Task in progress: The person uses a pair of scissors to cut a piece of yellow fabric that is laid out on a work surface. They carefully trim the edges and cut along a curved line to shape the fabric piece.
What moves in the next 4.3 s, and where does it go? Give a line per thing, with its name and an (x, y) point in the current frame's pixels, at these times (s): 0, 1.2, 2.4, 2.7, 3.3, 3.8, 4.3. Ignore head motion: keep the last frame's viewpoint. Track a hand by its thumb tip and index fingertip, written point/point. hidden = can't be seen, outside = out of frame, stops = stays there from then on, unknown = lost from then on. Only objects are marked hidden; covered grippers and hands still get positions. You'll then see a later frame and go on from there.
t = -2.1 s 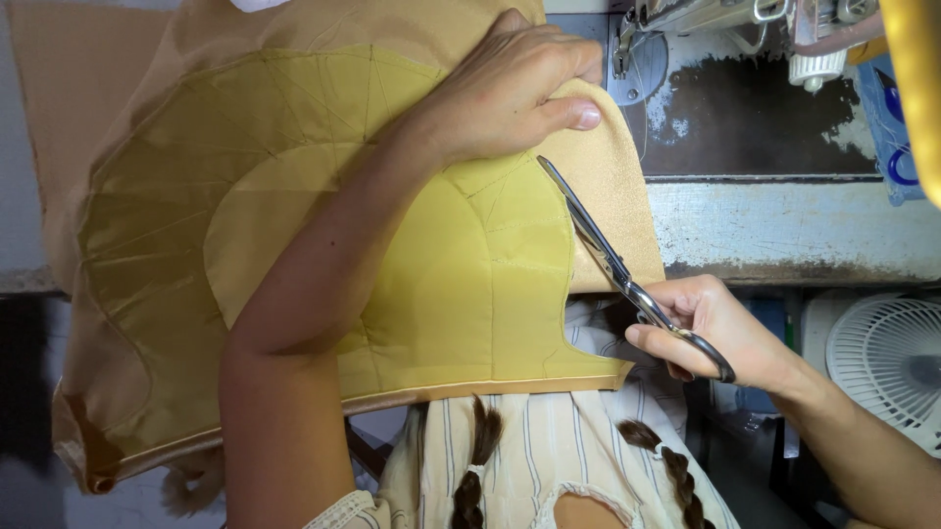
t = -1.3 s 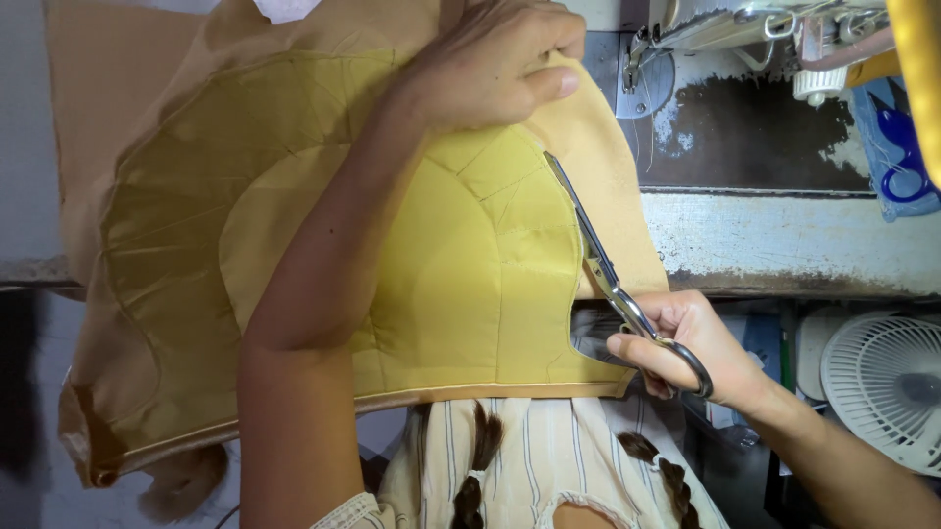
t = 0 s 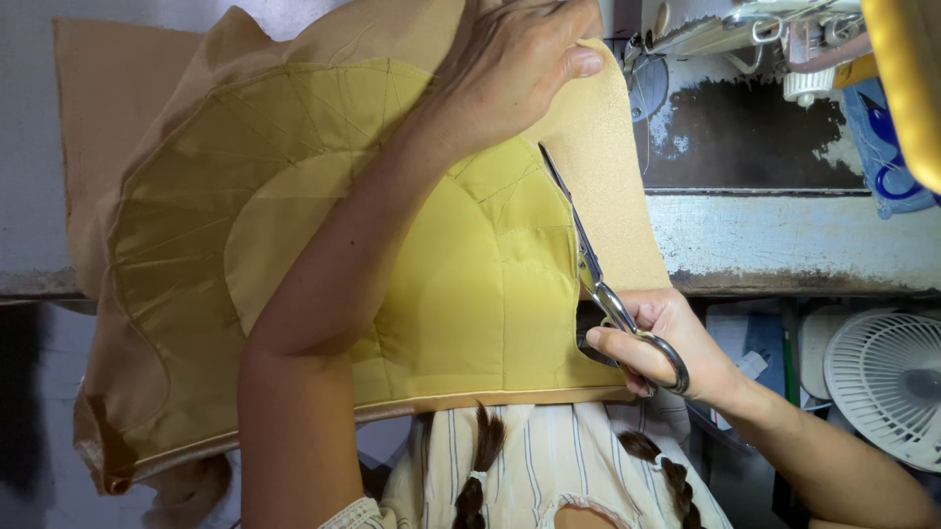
metal tailor's scissors: (603, 292) (633, 235) (632, 228) stops
right hand: (591, 332)/(619, 350) (636, 286)/(682, 289) (635, 280)/(679, 281) (633, 279)/(680, 280) (629, 273)/(685, 273) (637, 274)/(680, 276) (628, 273)/(686, 275)

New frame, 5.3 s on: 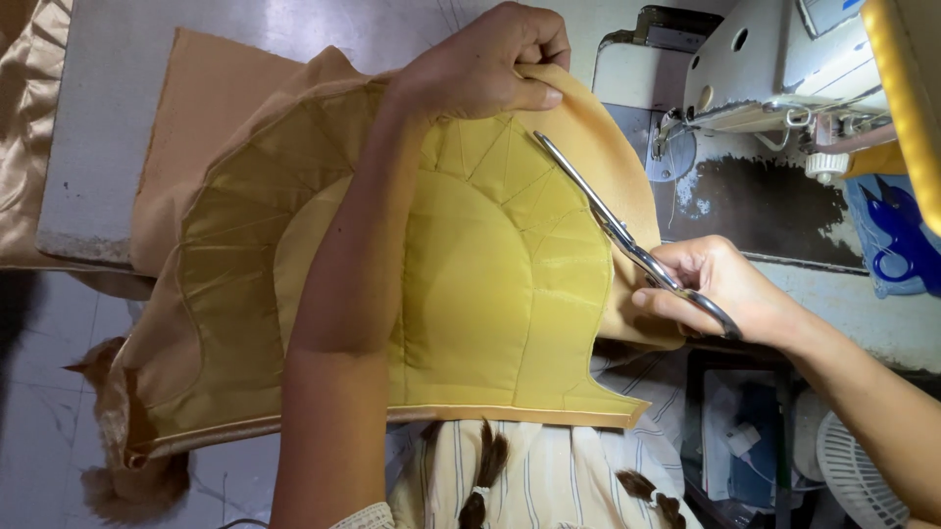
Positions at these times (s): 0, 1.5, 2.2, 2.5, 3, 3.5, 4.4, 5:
metal tailor's scissors: (634, 250) (628, 238) (628, 241) (627, 242) (616, 235) (618, 235) (679, 281) (697, 440)
yellow stitched fabric piece with gold satin backing: (407, 257) (408, 257) (407, 257) (407, 257) (407, 257) (409, 257) (419, 262) (447, 248)
left hand: (556, 100)/(552, 82) (555, 100)/(552, 83) (552, 100)/(552, 83) (555, 104)/(553, 82) (557, 103)/(550, 82) (557, 96)/(553, 79) (483, 138)/(426, 71) (635, 168)/(656, 133)
right hand: (632, 299)/(678, 306) (631, 287)/(662, 303) (629, 289)/(661, 307) (629, 286)/(670, 297) (612, 277)/(650, 289) (612, 286)/(656, 300) (661, 314)/(679, 336) outside

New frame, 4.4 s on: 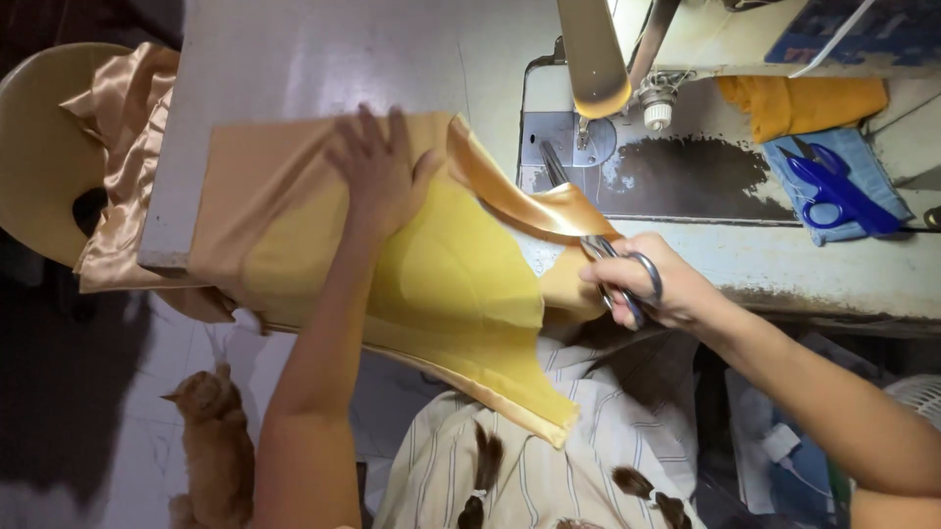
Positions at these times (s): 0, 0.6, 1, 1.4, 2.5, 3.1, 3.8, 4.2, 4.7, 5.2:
metal tailor's scissors: (595, 244) (629, 383) (677, 345) (646, 393) (594, 349) (582, 349) (581, 338) (598, 347) (595, 344) (586, 341)
yellow stitched fabric piece with gold satin backing: (400, 257) (404, 233) (403, 226) (418, 229) (417, 226) (414, 223) (412, 221) (404, 231) (399, 231) (393, 232)
left hand: (438, 155)/(391, 112) (549, 158)/(561, 129) (554, 238)/(547, 207) (560, 320)/(554, 256) (561, 359)/(559, 274) (554, 346)/(558, 269) (549, 352)/(556, 274) (526, 373)/(548, 299) (520, 374)/(544, 303) (514, 379)/(540, 307)
right hand: (585, 273)/(604, 292) (631, 459)/(660, 475) (668, 398)/(688, 441) (642, 445)/(650, 469) (580, 380)/(608, 407) (563, 390)/(579, 418) (565, 382)/(579, 403) (592, 397)/(606, 411) (593, 390)/(613, 403) (583, 386)/(602, 402)

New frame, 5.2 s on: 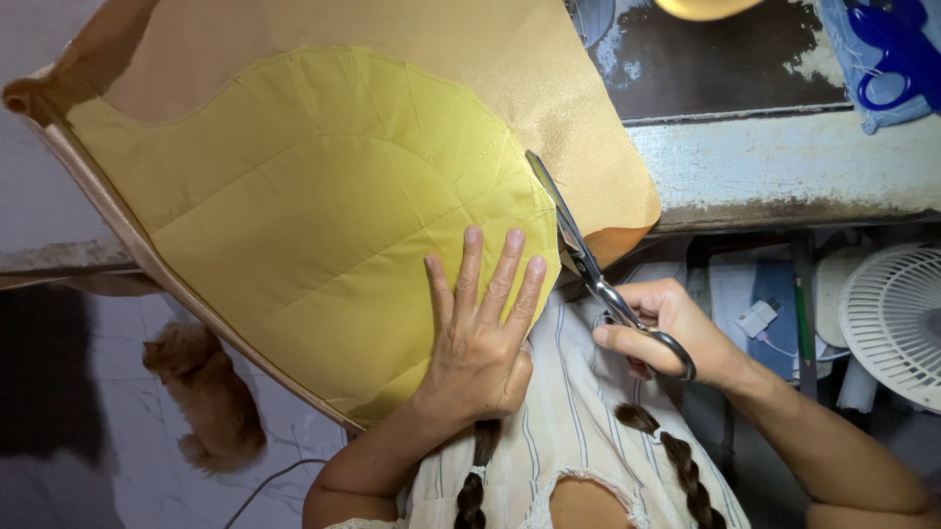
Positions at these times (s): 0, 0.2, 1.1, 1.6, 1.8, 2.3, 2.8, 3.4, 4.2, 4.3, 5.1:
metal tailor's scissors: (595, 281) (584, 272) (573, 282) (572, 279) (575, 276) (595, 270) (593, 273) (580, 254) (571, 250) (572, 250) (583, 246)
yellow stitched fabric piece with gold satin backing: (331, 188) (330, 188) (340, 178) (339, 179) (340, 178) (352, 166) (351, 167) (351, 166) (359, 167) stops
left hand: (520, 346)/(545, 262) (520, 349)/(545, 263) (454, 210)/(429, 142) (456, 213)/(431, 146) (456, 214)/(431, 146) (463, 228)/(454, 162) (463, 231)/(452, 163) (462, 233)/(452, 167) (462, 241)/(460, 178) (462, 241)/(459, 178) (466, 208)/(408, 135)
right hand: (596, 334)/(620, 349) (581, 322)/(606, 337) (567, 338)/(595, 356) (566, 328)/(589, 343) (571, 326)/(597, 344) (598, 325)/(632, 335) (594, 321)/(633, 334) (579, 305)/(618, 316) (563, 306)/(603, 317) (562, 300)/(602, 316) (587, 303)/(623, 304)

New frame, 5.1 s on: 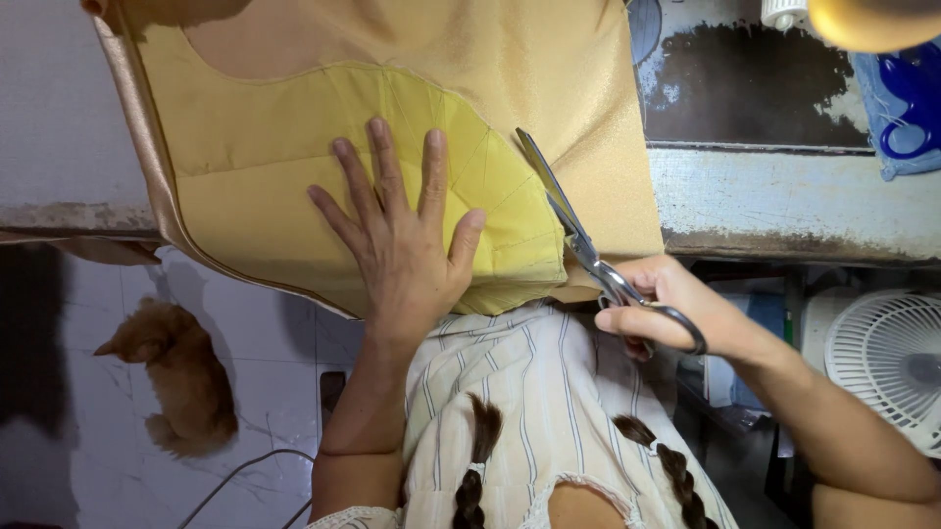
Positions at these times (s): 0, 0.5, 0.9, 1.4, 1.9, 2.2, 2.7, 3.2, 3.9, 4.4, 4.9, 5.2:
metal tailor's scissors: (595, 263) (603, 244) (593, 250) (587, 234) (587, 229) (582, 219) (577, 214) (571, 200) (568, 195) (549, 164) (548, 158) (549, 154)
yellow stitched fabric piece with gold satin backing: (382, 159) (377, 160) (377, 162) (375, 162) (368, 165) (367, 160) (367, 161) (369, 160) (366, 165) (351, 166) (346, 160) (343, 163)
left hand: (483, 212)/(437, 134) (490, 214)/(436, 136) (488, 215)/(435, 135) (488, 215)/(435, 136) (481, 183)/(393, 109) (477, 183)/(390, 109) (477, 184)/(390, 108) (474, 185)/(390, 108) (429, 37)/outside outside outside outside
right hand: (594, 319)/(629, 324) (608, 295)/(646, 303) (592, 303)/(630, 316) (585, 281)/(634, 290) (590, 280)/(637, 289) (584, 272)/(619, 279) (584, 266)/(628, 274) (577, 253)/(603, 263) (582, 245)/(632, 239) (566, 216)/(608, 217) (572, 211)/(602, 219) (573, 205)/(615, 197)

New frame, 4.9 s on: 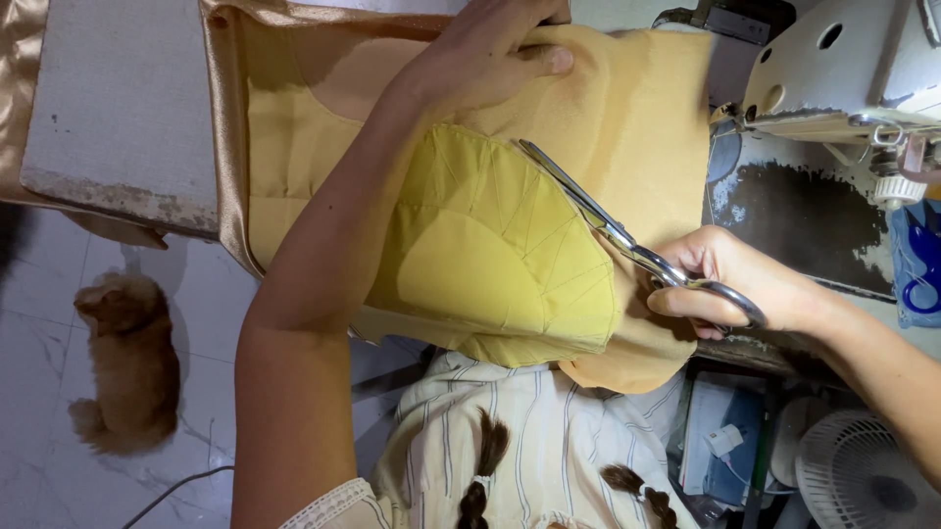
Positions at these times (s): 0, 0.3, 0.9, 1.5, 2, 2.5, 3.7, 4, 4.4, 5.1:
metal tailor's scissors: (635, 250) (633, 245) (619, 244) (608, 234) (615, 202) (619, 191) (594, 178) (590, 164) (579, 166) (567, 203)
yellow stitched fabric piece with gold satin backing: (437, 206) (435, 208) (433, 209) (435, 208) (430, 207) (428, 209) (427, 210) (424, 211) (435, 212) (454, 194)
left hand: (565, 64)/(548, 49) (565, 62)/(544, 48) (567, 55)/(537, 39) (547, 67)/(517, 55) (532, 31)/(517, 22) (535, 31)/(511, 22) (537, 18)/(521, 5) (542, 21)/(509, 7) (523, 6)/outside (458, 52)/(440, 40)
right hand: (650, 302)/(680, 317) (647, 296)/(692, 298) (624, 293)/(651, 313) (626, 282)/(661, 302) (637, 255)/(663, 260) (650, 237)/(672, 245) (623, 222)/(647, 227) (633, 207)/(615, 216) (612, 211)/(616, 217) (570, 246)/(595, 257)

